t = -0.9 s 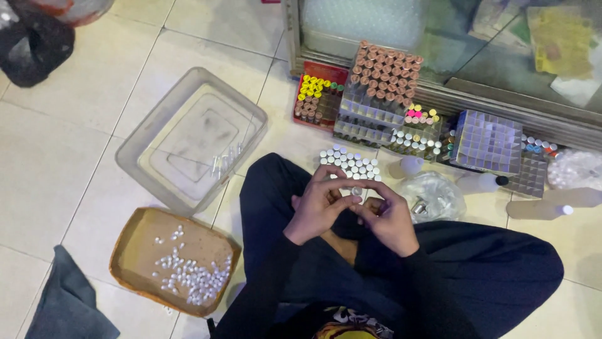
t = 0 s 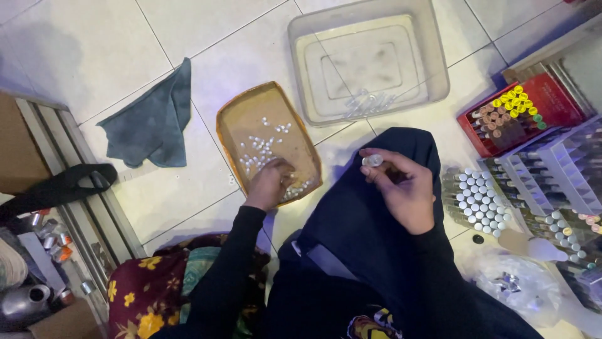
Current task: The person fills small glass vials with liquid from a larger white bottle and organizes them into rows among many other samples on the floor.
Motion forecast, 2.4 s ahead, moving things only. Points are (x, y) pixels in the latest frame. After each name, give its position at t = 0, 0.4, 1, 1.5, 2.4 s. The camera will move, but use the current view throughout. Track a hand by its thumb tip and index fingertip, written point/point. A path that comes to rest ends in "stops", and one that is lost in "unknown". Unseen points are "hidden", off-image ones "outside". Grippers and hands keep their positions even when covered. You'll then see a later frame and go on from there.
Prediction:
small glass vial: (373, 161) (365, 161) (444, 194) (558, 242) outside
small white roller plug: hidden hidden (424, 175) (590, 241) outside
left hand: (291, 180)/(295, 170) (294, 177)/(295, 173) (425, 175)/(425, 170) (577, 227)/(588, 236) outside
right hand: (360, 169)/(365, 151) (358, 169)/(360, 150) (443, 203)/(440, 179) (561, 258)/(557, 229) outside/(600, 262)

